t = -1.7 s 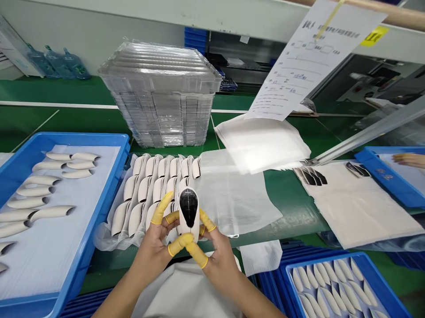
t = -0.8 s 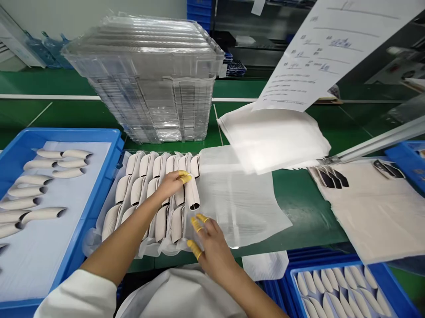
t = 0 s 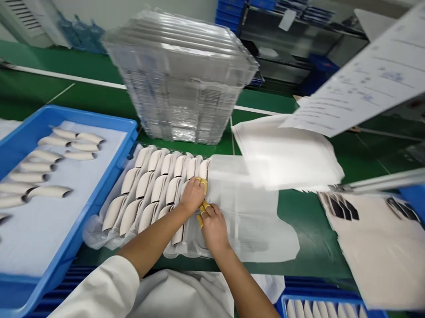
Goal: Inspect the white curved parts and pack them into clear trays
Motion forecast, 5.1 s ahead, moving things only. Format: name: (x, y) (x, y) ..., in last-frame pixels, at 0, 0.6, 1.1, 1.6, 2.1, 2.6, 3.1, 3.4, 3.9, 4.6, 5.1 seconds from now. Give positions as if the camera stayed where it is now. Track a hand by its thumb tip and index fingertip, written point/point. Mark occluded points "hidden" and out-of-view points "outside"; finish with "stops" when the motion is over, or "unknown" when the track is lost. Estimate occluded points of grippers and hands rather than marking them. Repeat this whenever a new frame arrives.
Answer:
white curved shell pair: (81, 155) (81, 155) (83, 144) (47, 180) (175, 245) (180, 250) (173, 248) (171, 255) (175, 256) (164, 301) (177, 282)
left hand: (201, 187)/(205, 188) (71, 145)/(66, 141) (69, 141)/(67, 143) (27, 184)/(36, 184) (104, 257)/(109, 261) (163, 236)/(162, 222) (170, 225)/(168, 215) (170, 228)/(173, 214) (190, 217)/(183, 219) (129, 244)/(139, 233) (141, 246)/(153, 215)
right hand: (203, 214)/(199, 213) (200, 206)/(201, 200) unknown

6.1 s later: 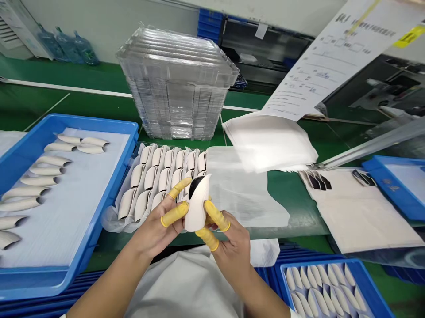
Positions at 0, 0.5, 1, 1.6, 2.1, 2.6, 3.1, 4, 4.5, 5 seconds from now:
white curved shell pair: (197, 203) (194, 220) (206, 209) (200, 215) (201, 209) (201, 212) (202, 202) stops
white curved shell pair: (90, 148) (90, 148) (90, 148) (90, 148) (90, 148) (90, 148) (90, 148) (90, 148) (94, 141) (118, 135)
translucent white liner sheet: (239, 192) (239, 192) (239, 192) (239, 192) (239, 192) (241, 192) (248, 187) (234, 190) stops
left hand: (188, 202)/(190, 178) (180, 223)/(200, 213) (196, 225)/(185, 184) (190, 190)/(192, 193) (203, 195)/(202, 197) (199, 199)/(201, 194) (211, 167)/(217, 164) (173, 128)/(174, 124) (99, 134)/(93, 133) (106, 137)/(107, 138)
right hand: (199, 227)/(203, 203) (203, 245)/(184, 246) (197, 235)/(201, 217) (208, 227)/(186, 231) (204, 234)/(208, 237) (205, 217)/(204, 216) (216, 216)/(213, 210) unknown

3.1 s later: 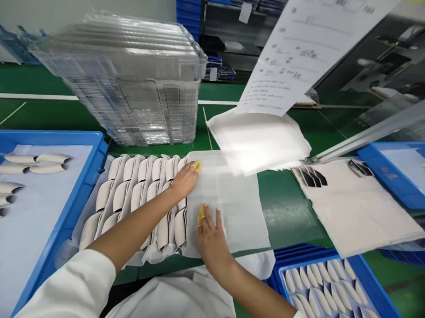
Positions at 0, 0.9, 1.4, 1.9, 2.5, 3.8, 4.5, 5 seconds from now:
white curved shell pair: (48, 168) (48, 168) (48, 157) (66, 150) (149, 238) (137, 252) (133, 253) (134, 260)
left hand: (191, 174)/(198, 169) (139, 133)/(142, 128) (53, 149)/(47, 147) (47, 154)/(53, 155) (108, 232)/(119, 218) (133, 218)/(135, 215) (113, 214)/(139, 216) (105, 219)/(133, 199)

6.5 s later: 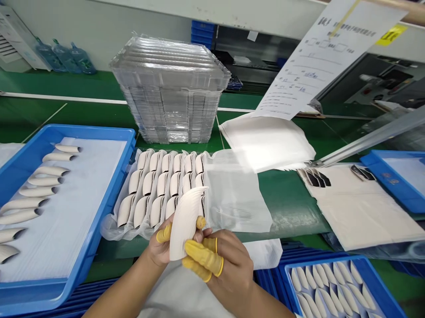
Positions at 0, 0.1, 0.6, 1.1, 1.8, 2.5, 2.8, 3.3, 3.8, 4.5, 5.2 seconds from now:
white curved shell pair: (185, 222) (187, 223) (206, 214) (223, 199) (210, 169) (210, 165) stops
white curved shell pair: outside outside outside outside outside outside outside hidden hidden (193, 208) (191, 217)
translucent white liner sheet: (234, 194) (234, 194) (234, 194) (234, 194) (244, 197) (242, 184) (233, 195) stops
left hand: (170, 226)/(198, 223) (172, 226)/(197, 221) (204, 216)/(195, 187) (218, 173)/(218, 178) (216, 161)/(213, 158) unknown
right hand: (191, 254)/(185, 243) (189, 259)/(190, 241) (204, 237)/(214, 222) (234, 205)/(216, 209) (211, 218)/(208, 215) (212, 214)/(208, 213) (217, 206)/(209, 205) (210, 204)/(205, 204) (187, 208)/(179, 196) (202, 218)/(194, 201) (190, 230)/(185, 207)

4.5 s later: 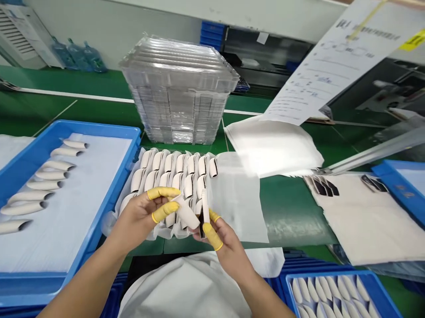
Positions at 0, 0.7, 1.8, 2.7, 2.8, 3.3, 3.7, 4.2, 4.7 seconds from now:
white curved shell pair: (195, 212) (192, 221) (191, 217) (203, 237) (202, 235) (203, 213) (198, 213) (198, 213) (194, 247)
left hand: (179, 204)/(180, 193) (189, 200)/(188, 193) (192, 189)/(187, 194) (193, 231)/(188, 190) (186, 212)/(187, 191) (191, 230)/(188, 194) (189, 224)/(188, 189) (187, 222)/(190, 191) (179, 254)/(209, 247)
right hand: (203, 223)/(196, 204) (190, 236)/(186, 211) (188, 249)/(193, 205) (217, 257)/(191, 252) (217, 254)/(192, 251) (208, 240)/(212, 210) (195, 252)/(204, 214) (192, 251)/(204, 208) (199, 281)/(192, 273)

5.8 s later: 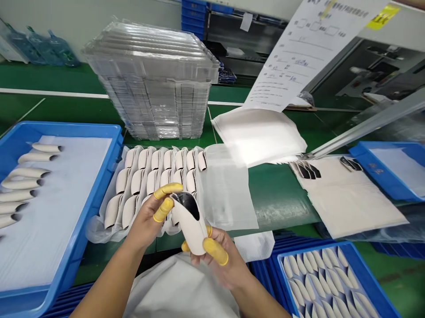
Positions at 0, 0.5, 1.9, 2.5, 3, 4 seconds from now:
white curved shell pair: (191, 222) (202, 205) (203, 180) (205, 185) (203, 184) (204, 172)
translucent white liner sheet: (227, 189) (227, 189) (227, 189) (234, 190) (233, 187) (219, 164)
left hand: (173, 197)/(178, 187) (204, 224)/(188, 174) (206, 165)/(204, 168) (203, 173)/(203, 175) (202, 173)/(203, 174) outside
right hand: (202, 241)/(187, 240) (201, 231)/(200, 217) (208, 208)/(202, 203) (211, 192)/(207, 190) (209, 192)/(208, 187) unknown

